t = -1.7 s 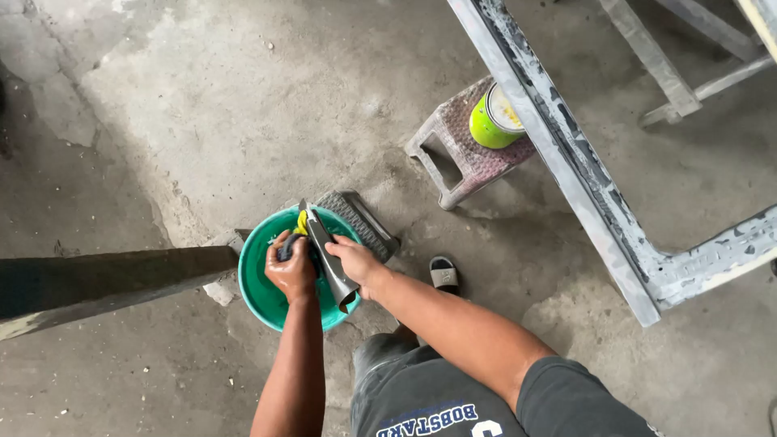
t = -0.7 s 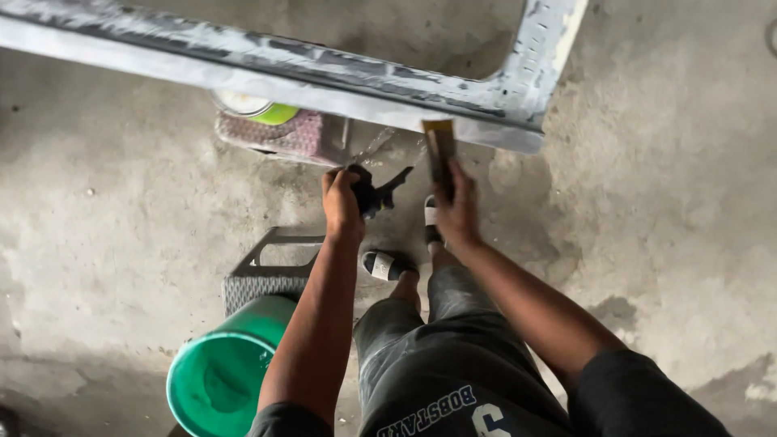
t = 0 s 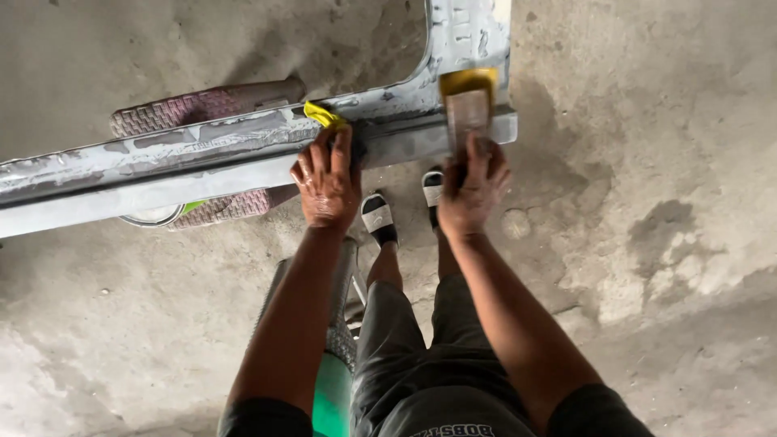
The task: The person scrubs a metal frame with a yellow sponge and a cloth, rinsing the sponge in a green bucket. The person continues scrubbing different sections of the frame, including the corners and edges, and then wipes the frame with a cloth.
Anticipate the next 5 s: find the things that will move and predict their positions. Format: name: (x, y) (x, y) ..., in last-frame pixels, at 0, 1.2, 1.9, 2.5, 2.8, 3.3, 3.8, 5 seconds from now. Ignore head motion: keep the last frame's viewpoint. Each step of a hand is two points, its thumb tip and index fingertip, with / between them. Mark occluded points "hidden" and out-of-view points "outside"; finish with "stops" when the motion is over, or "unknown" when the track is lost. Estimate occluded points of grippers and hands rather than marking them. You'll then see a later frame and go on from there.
dark grey and yellow cloth: (334, 126) (319, 129) (329, 128) (331, 126) (355, 127) (494, 94) (302, 129) (293, 133)
sanding block with yellow-backed sandpaper: (469, 119) (446, 130) (395, 148) (398, 136) (486, 123) (553, 136) (516, 124) (405, 154)
left hand: (353, 160)/(340, 125) (346, 154)/(315, 124) (352, 155)/(324, 119) (348, 152)/(328, 120) (371, 154)/(351, 121) (491, 145)/(504, 101) (323, 162)/(306, 136) (312, 165)/(289, 132)
right hand: (452, 163)/(472, 132) (427, 173)/(437, 141) (405, 185)/(412, 153) (406, 182)/(408, 149) (466, 167)/(485, 138) (523, 180)/(563, 150) (483, 165)/(515, 132) (402, 198)/(411, 163)

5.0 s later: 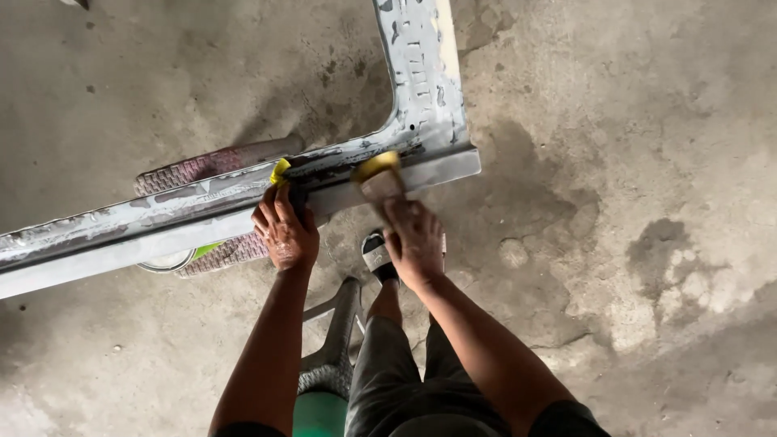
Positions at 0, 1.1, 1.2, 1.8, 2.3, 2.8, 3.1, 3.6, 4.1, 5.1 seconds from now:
dark grey and yellow cloth: (288, 183) (444, 149) (378, 168) (166, 230) (144, 239) (126, 246) (132, 245) (170, 236) (190, 231) (318, 187)
sanding block with yellow-backed sandpaper: (385, 194) (497, 164) (464, 166) (282, 216) (254, 223) (314, 209) (228, 233) (328, 200) (370, 191) (407, 191)
left hand: (306, 210)/(284, 183) (435, 187)/(443, 162) (373, 190)/(365, 177) (190, 239)/(155, 230) (165, 245)/(134, 238) (152, 251)/(118, 247) (156, 250)/(127, 247) (203, 239)/(168, 236) (221, 233)/(187, 230) (340, 201)/(323, 180)
right hand: (387, 233)/(390, 201) (481, 200)/(502, 167) (463, 202)/(477, 170) (320, 222)/(274, 225) (298, 225)/(246, 232) (345, 222)/(307, 217) (266, 239)/(222, 239) (360, 214)/(327, 205) (407, 197)/(366, 197) (420, 210)/(411, 183)

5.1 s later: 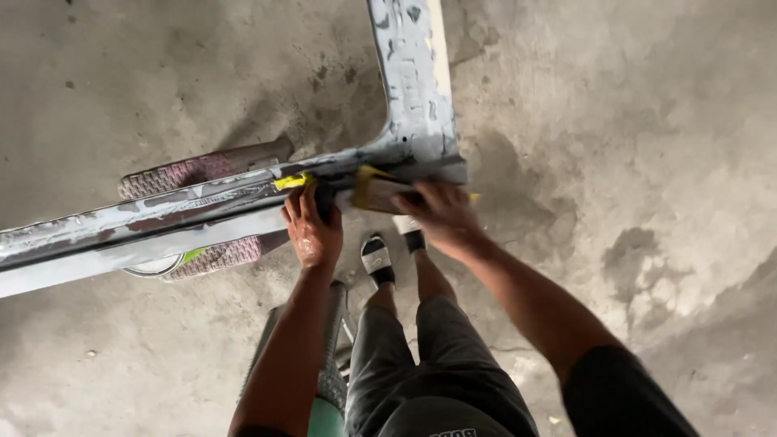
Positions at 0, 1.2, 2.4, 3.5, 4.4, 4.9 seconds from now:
dark grey and yellow cloth: (310, 189) (292, 197) (290, 198) (291, 198) (323, 188) (262, 214)
sanding block with yellow-backed sandpaper: (397, 194) (453, 183) (379, 204) (459, 179) (416, 181) (432, 176)
left hand: (331, 203)/(315, 183) (309, 209)/(289, 188) (308, 211)/(288, 189) (308, 208)/(287, 189) (341, 202)/(326, 179) (280, 225)/(254, 206)
right hand: (410, 214)/(401, 187) (481, 193)/(450, 188) (414, 209)/(376, 204) (462, 213)/(464, 187) (409, 221)/(417, 192) (447, 209)/(437, 185)

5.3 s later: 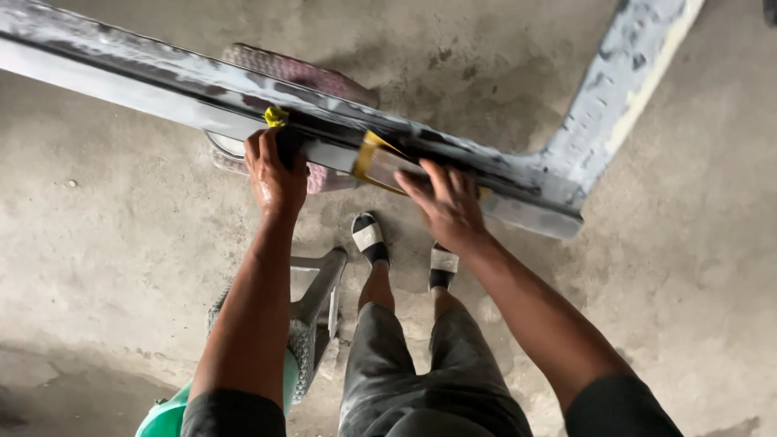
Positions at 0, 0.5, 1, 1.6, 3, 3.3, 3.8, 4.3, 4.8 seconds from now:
dark grey and yellow cloth: (284, 132) (248, 122) (198, 109) (142, 90) outside outside (79, 47) (166, 76) outside
sanding block with yellow-backed sandpaper: (403, 172) (355, 155) (366, 167) (299, 153) (32, 66) (201, 87) (139, 81) (250, 121) (12, 42)
left hand: (299, 152)/(278, 129) (266, 139)/(245, 118) (220, 121)/(197, 105) (162, 106)/(140, 89) outside (21, 64)/(1, 19) (82, 87)/(77, 47) (154, 123)/(172, 89) outside
right hand: (422, 197)/(394, 172) (390, 181)/(348, 163) (385, 195)/(358, 173) (327, 178)/(296, 158) (85, 100)/(12, 63) (205, 136)/(182, 91) (132, 124)/(133, 89) (230, 140)/(238, 122) (16, 90)/(9, 51)

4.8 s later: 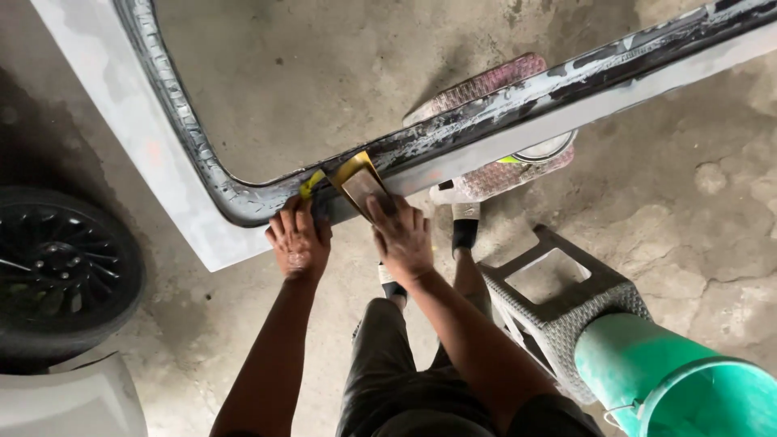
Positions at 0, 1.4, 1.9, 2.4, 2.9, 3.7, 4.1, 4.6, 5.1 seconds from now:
dark grey and yellow cloth: (314, 194) (416, 163) (470, 137) (430, 152) (443, 148) (637, 81) (493, 140) (625, 90) (670, 64)
sanding block with yellow-backed sandpaper: (367, 192) (496, 140) (576, 103) (661, 66) (549, 153) (668, 151) (570, 115) (757, 34) (736, 50)
left hand: (324, 219)/(307, 197) (436, 183)/(425, 149) (489, 163)/(486, 122) (437, 180)/(430, 146) (460, 177)/(458, 141) (627, 116)/(649, 95) (494, 182)/(515, 141) (619, 130)/(648, 88) (666, 107)/(693, 63)
right hand: (380, 228)/(376, 197) (494, 188)/(506, 151) (550, 149)/(599, 125) (619, 103)/(659, 72) (524, 190)/(557, 163) (629, 177)/(675, 156) (547, 161)/(581, 122) (713, 82)/(768, 41) (706, 90)/(745, 54)

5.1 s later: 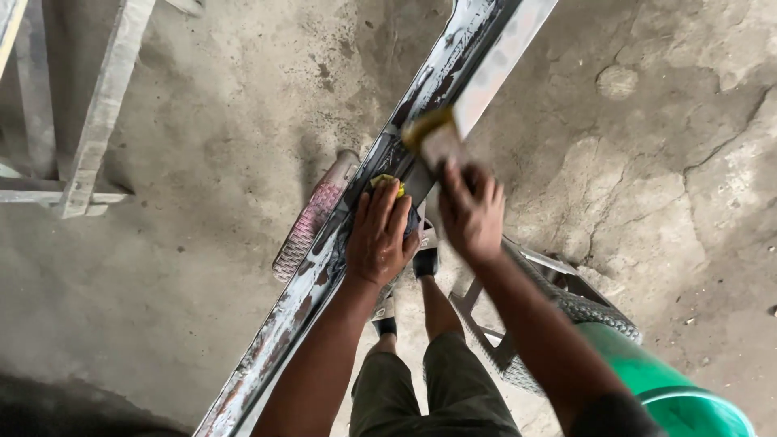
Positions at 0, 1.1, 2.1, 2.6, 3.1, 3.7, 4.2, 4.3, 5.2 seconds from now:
dark grey and yellow cloth: (391, 203) (376, 223) (387, 225) (487, 82) outside (358, 281) (291, 376) stops
sanding block with yellow-backed sandpaper: (442, 149) (408, 204) (483, 73) (535, 140) (537, 165) (445, 183) (329, 319) (357, 260) (368, 257)
left hand: (418, 234)/(406, 195) (400, 249)/(387, 210) (409, 247)/(392, 206) (490, 107)/(498, 57) (549, 30)/outside (375, 305)/(364, 270) (309, 394)/(291, 367) stops
right hand: (448, 188)/(444, 160) (420, 236)/(416, 207) (468, 130)/(482, 85) (511, 187)/(540, 147) (513, 207)/(543, 175) (433, 223)/(451, 190) (344, 345)/(326, 335) (368, 281)/(350, 272) (368, 283)/(364, 264)

